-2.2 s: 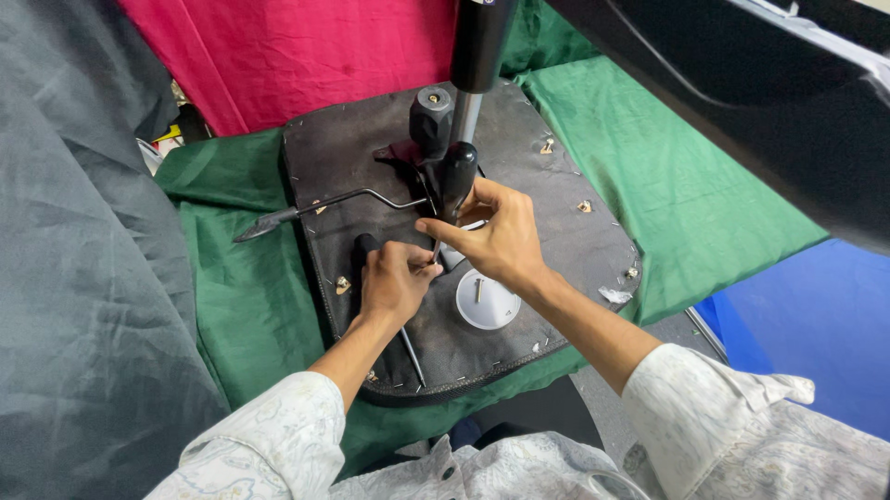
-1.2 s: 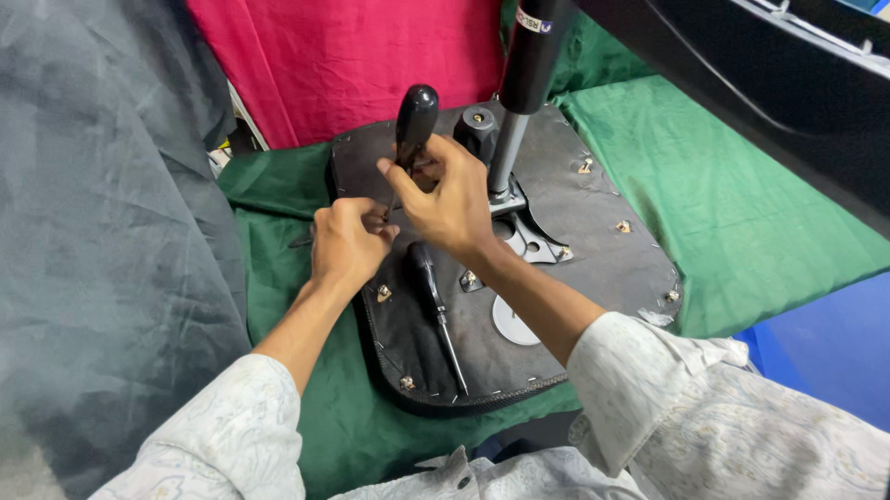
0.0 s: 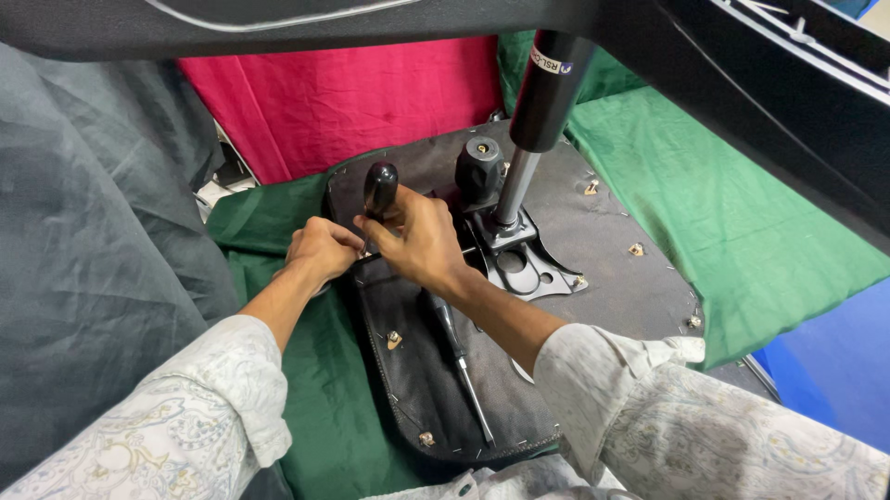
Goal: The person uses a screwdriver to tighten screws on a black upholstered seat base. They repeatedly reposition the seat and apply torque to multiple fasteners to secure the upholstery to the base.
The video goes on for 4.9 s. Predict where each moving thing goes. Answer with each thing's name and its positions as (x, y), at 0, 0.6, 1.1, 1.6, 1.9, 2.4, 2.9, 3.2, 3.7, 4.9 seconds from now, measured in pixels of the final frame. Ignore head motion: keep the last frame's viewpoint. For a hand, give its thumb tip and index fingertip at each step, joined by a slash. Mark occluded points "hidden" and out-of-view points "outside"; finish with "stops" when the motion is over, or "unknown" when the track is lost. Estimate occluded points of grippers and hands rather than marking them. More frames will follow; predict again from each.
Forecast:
black-handled screwdriver: (377, 201) (359, 188) (369, 192) (358, 194) (348, 186) (342, 187) (336, 180) (329, 192) (347, 179) (327, 188)
left hand: (361, 253)/(361, 245) (358, 253)/(355, 244) (360, 255)/(357, 244) (361, 249)/(350, 247) (360, 252)/(350, 244) (359, 243)/(346, 233) (357, 241)/(336, 237) (350, 233)/(335, 227) (353, 246)/(345, 243) (349, 234)/(333, 231)
right hand: (359, 221)/(373, 210) (347, 217)/(355, 196) (341, 224)/(365, 205) (345, 219)/(350, 203) (334, 218)/(344, 207) (318, 215)/(335, 190) (325, 215)/(338, 204) (314, 221)/(355, 211) (332, 209)/(339, 199) (309, 219)/(342, 204)

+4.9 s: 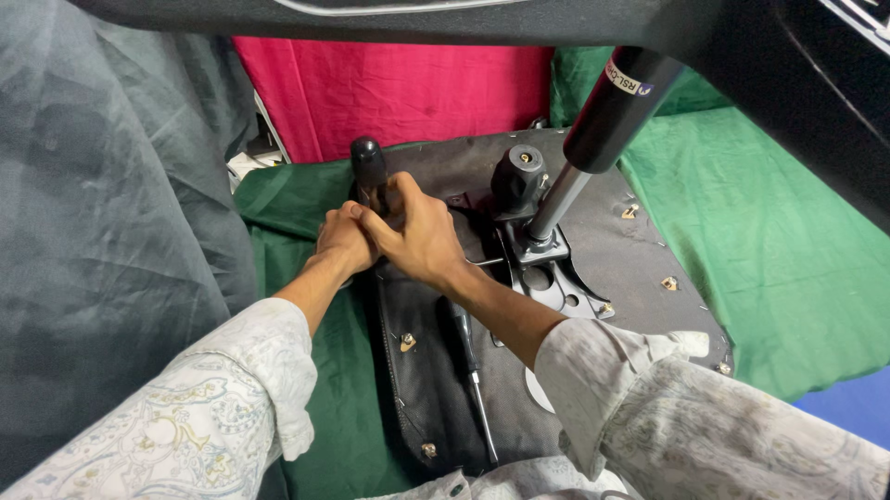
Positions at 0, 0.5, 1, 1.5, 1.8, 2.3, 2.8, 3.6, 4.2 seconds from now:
black-handled screwdriver: (370, 181) (409, 159) (402, 201) (408, 203) stops
left hand: (383, 228)/(367, 224) (388, 247)/(380, 241) (395, 247)/(388, 242) (390, 247)/(394, 239) (385, 244)/(387, 240) (395, 247)/(391, 240) (388, 244)/(391, 236) (383, 245)/(377, 240) (387, 249)/(390, 240)
right hand: (353, 209)/(385, 198) (407, 182)/(414, 173) (393, 242)/(408, 230) (397, 242)/(414, 223) (389, 249)/(417, 234) (402, 233)/(421, 216) (392, 249)/(419, 228) stops

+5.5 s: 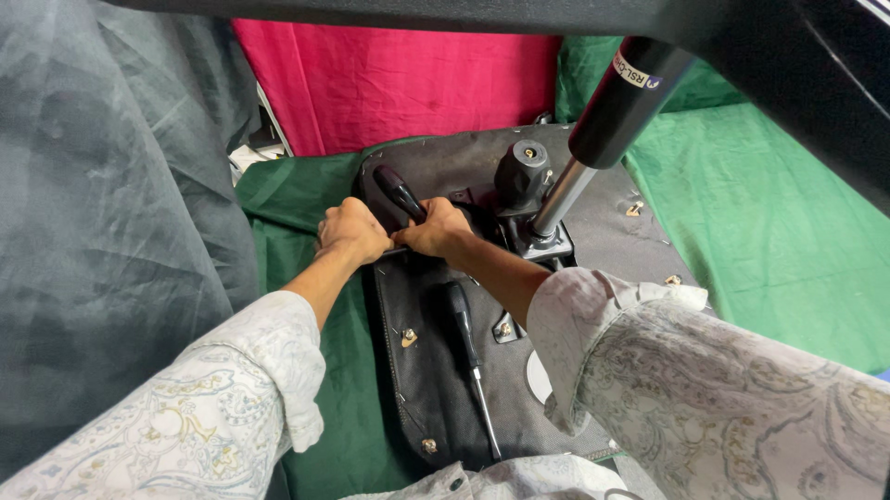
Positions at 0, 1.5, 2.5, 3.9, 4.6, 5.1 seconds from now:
black-handled screwdriver: (409, 203) (421, 178) (401, 180) (376, 168) stops
right hand: (393, 240)/(416, 231) (397, 192)/(412, 191) (387, 202)/(390, 193) (373, 201)/(372, 192) (356, 197)/(378, 184) (365, 202)/(378, 183)

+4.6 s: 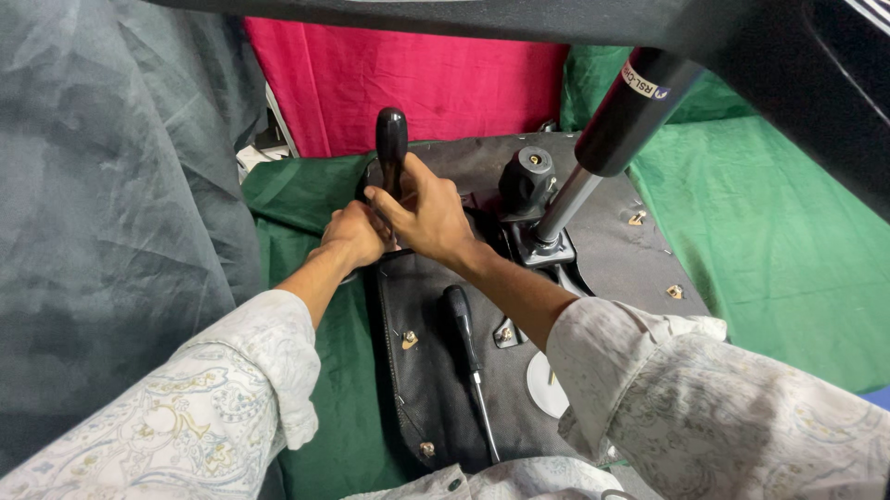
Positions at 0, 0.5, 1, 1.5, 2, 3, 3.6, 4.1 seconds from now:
black-handled screwdriver: (392, 164) (388, 167) (386, 187) (403, 204) (403, 206) stops
right hand: (367, 191)/(388, 179) (375, 197)/(388, 178) (391, 220)/(410, 201) (404, 231)/(414, 216) stops

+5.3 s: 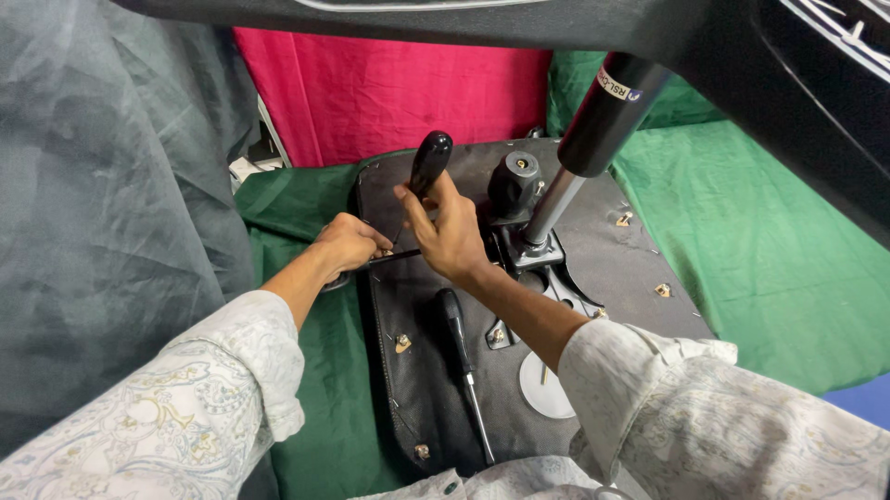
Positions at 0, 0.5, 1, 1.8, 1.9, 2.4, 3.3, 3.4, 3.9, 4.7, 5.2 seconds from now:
black-handled screwdriver: (421, 178) (406, 182) (398, 185) (384, 181) (381, 181) (394, 182) (397, 171) (403, 168) (401, 220) stops
left hand: (368, 248)/(388, 244) (384, 250)/(383, 246) (386, 251)/(382, 248) (395, 249)/(369, 239) (393, 246)/(370, 242) (383, 240)/(375, 249) (383, 242)/(385, 247) (384, 249)/(385, 248) stops
right hand: (399, 192)/(411, 184) (385, 199)/(396, 189) (378, 203)/(389, 191) (376, 204)/(382, 195) (374, 206)/(380, 193) (367, 207)/(394, 195) (382, 198)/(392, 187) (398, 201)/(412, 195) (395, 252)/(415, 242) stops

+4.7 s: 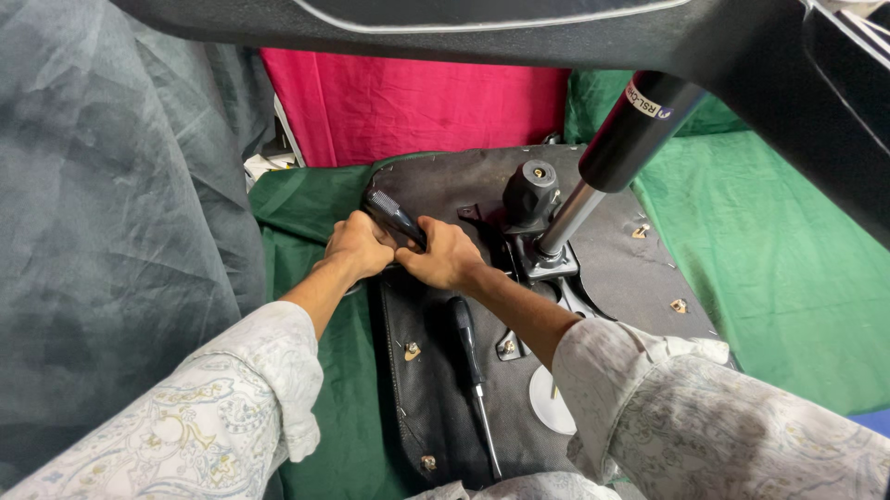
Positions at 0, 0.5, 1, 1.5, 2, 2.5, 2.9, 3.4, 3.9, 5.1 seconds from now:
black-handled screwdriver: (405, 225) (404, 226) (404, 228) (405, 225) (404, 197) (405, 182) (401, 183) (404, 172) (406, 180) (379, 177)
left hand: (386, 253)/(388, 246) (388, 252)/(393, 248) (386, 252)/(383, 241) (395, 250)/(384, 238) (390, 251)/(393, 248) (393, 256)/(384, 250) (393, 252)/(382, 247) (389, 254)/(388, 248) (396, 258)/(385, 250) (385, 248)/(370, 244)
right hand: (401, 255)/(421, 248) (402, 255)/(420, 250) (403, 256)/(421, 252) (398, 242)/(418, 245) (386, 214)/(399, 208) (387, 196)/(395, 198) (387, 201)/(387, 198) (388, 203)/(393, 191) (397, 210)/(392, 201) (376, 219)/(393, 206)

